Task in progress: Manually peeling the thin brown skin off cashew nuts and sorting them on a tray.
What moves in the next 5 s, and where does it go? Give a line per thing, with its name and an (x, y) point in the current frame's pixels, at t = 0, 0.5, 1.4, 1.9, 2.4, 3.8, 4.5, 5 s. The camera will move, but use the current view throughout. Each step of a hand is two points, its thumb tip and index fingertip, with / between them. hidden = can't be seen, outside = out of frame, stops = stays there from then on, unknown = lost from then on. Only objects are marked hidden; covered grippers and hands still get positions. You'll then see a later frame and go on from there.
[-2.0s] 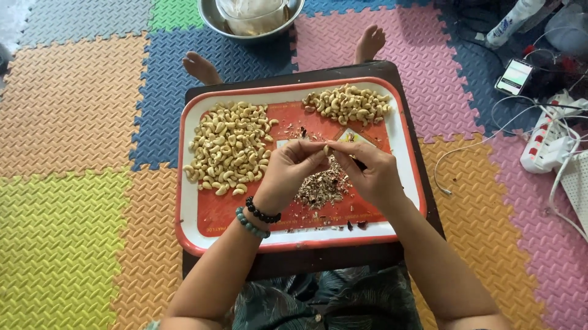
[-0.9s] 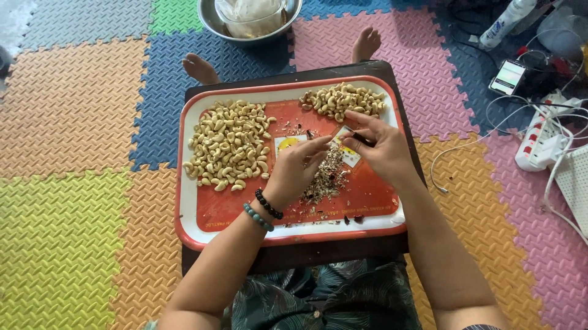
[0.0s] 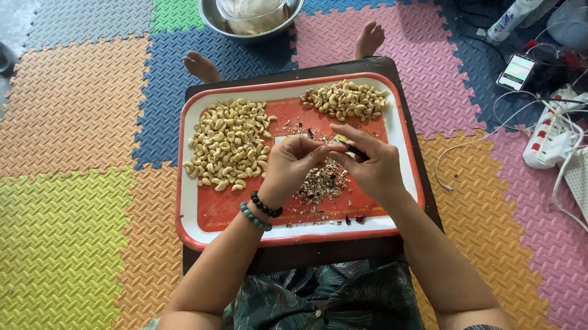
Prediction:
small black-handled peeling knife: (357, 152) (364, 153) (362, 149) (362, 152) (356, 158) (366, 150) (400, 123) (364, 134)
pile of brown cashew skin flakes: (322, 181) (322, 181) (322, 181) (322, 181) (322, 181) (322, 181) (322, 181) (336, 178)
left hand: (322, 148)/(321, 147) (321, 145)/(323, 141) (334, 157)/(333, 143) (336, 158)/(335, 143) (327, 153)/(334, 147) (333, 154)/(326, 138) (320, 147)/(325, 140) (343, 176)/(354, 159)
right hand: (328, 153)/(332, 124) (337, 145)/(344, 115) (333, 146)/(343, 115) (330, 147)/(341, 117) (341, 143)/(340, 121) (343, 138)/(351, 110) (370, 123)/(394, 84) (355, 145)/(346, 115)

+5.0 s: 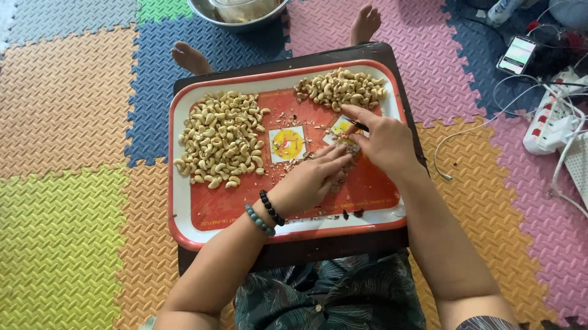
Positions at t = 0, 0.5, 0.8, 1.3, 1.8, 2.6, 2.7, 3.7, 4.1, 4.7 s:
small black-handled peeling knife: (363, 127) (404, 96) (394, 96) (365, 123) (357, 135) (369, 136) (369, 138) (352, 153) stops
cashew nut: hidden hidden (377, 99) (327, 133) (322, 137) (328, 139) (328, 140) (316, 133) stops
pile of brown cashew skin flakes: (334, 174) (334, 167) (320, 175) stops
left hand: (341, 171)/(352, 153) (340, 162)/(346, 141) (324, 148)/(327, 143) (319, 140)/(318, 118) (319, 142)/(314, 134) (324, 145)/(324, 144) (324, 147)/(323, 146) (307, 131)/(314, 129) (306, 132)/(314, 135) (306, 133)/(314, 140)
right hand: (353, 139)/(344, 108) (392, 109)/(393, 74) (382, 106)/(381, 74) (330, 138)/(336, 94) (321, 140)/(338, 95) (326, 143)/(342, 101) (327, 146)/(340, 105) (330, 141)/(320, 125) (323, 143)/(319, 127) (324, 141)/(316, 130)

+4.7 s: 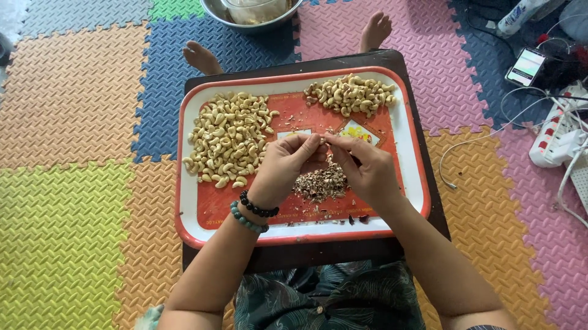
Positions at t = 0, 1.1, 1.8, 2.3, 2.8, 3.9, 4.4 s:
left hand: (313, 136)/(321, 143) (318, 138)/(323, 129) (324, 147)/(324, 139) (324, 142)/(327, 135) (323, 143)/(327, 140) (327, 145)/(325, 136) (328, 147)/(322, 138)
right hand: (331, 145)/(324, 134) (337, 144)/(333, 126) (336, 144)/(330, 131) (337, 146)/(334, 129) (339, 142)/(333, 129) (337, 143)/(332, 132) (342, 142)/(336, 130)

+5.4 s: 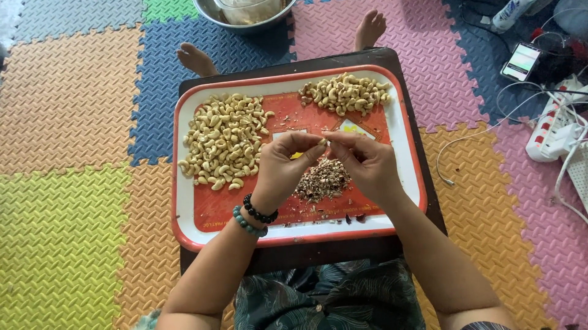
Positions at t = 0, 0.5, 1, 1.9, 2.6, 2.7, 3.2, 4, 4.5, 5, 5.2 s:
small black-handled peeling knife: (356, 156) (353, 152) (352, 159) (351, 159) (379, 137) (402, 115) (372, 104) (359, 146) (350, 156) stops
left hand: (323, 147)/(318, 140) (322, 145)/(319, 139) (316, 143)/(318, 141) (310, 143)/(317, 146) (288, 139)/(288, 135) (277, 141)/(276, 130) (329, 162)/(340, 147) (312, 137)/(310, 123) (309, 135)/(310, 125) stops
right hand: (332, 143)/(326, 135) (334, 150)/(327, 136) (329, 153)/(323, 135) (328, 151)/(323, 135) (363, 130)/(359, 105) (384, 112)/(394, 79) (362, 108)/(359, 77) (341, 136)/(333, 116) (326, 145)/(321, 130) (325, 144)/(318, 135) (326, 144)/(321, 137)

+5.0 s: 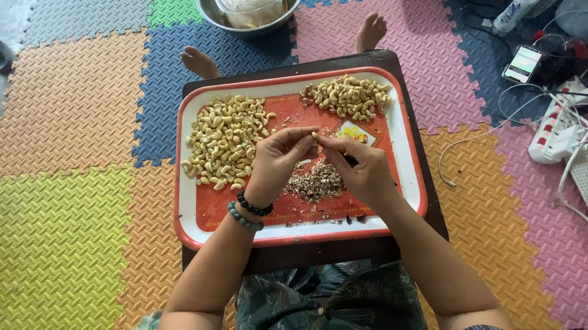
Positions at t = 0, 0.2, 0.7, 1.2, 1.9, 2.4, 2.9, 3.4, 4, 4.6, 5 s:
small black-handled peeling knife: (350, 159) (349, 158) (351, 157) (350, 159) (363, 159) (352, 159) (353, 161) (350, 161) (347, 164) (350, 163) (405, 110)
left hand: (308, 137)/(312, 129) (308, 138)/(312, 130) (313, 143)/(315, 125) (312, 147)/(315, 130) (312, 148)/(317, 141) (313, 147)/(317, 138) (310, 148)/(318, 142) (304, 136)/(313, 144) (308, 138)/(313, 150) (310, 141)/(316, 154) (279, 124)/(279, 129)
right hand: (324, 145)/(317, 136) (325, 145)/(321, 138) (327, 149)/(324, 134) (325, 149)/(322, 130) (330, 150)/(318, 138) (328, 152)/(322, 134) (330, 147)/(320, 135) (324, 152)/(318, 137) (322, 155)/(316, 141) (325, 151)/(317, 139) (393, 108)/(394, 84)

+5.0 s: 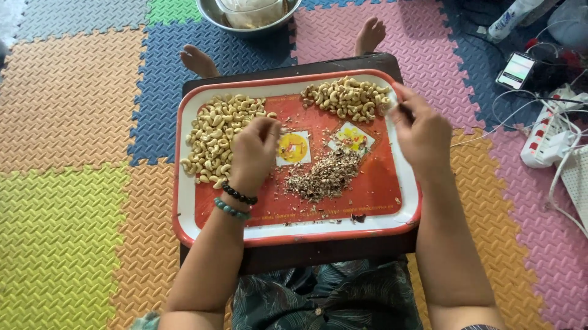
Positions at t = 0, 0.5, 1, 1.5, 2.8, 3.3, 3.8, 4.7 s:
small black-handled peeling knife: (405, 112) (383, 118) (356, 142) (363, 143) (354, 146) (364, 139) (361, 142) (361, 144)
cashew nut: hidden (360, 118) (328, 140) (324, 145) (325, 145) (330, 142) stops
left hand: (280, 124)/(280, 128) (308, 143)/(311, 129) (318, 145)/(324, 140) (324, 154)/(331, 152) (324, 151)/(320, 142) (323, 148)/(324, 141) (323, 151)/(323, 141) (316, 148)/(321, 138)
right hand: (393, 109)/(394, 86) (355, 122)/(363, 91) (327, 145)/(337, 105) (332, 145)/(337, 115) (327, 149)/(341, 103) (337, 136)/(352, 94) (329, 149)/(342, 110) (333, 140)/(349, 99)

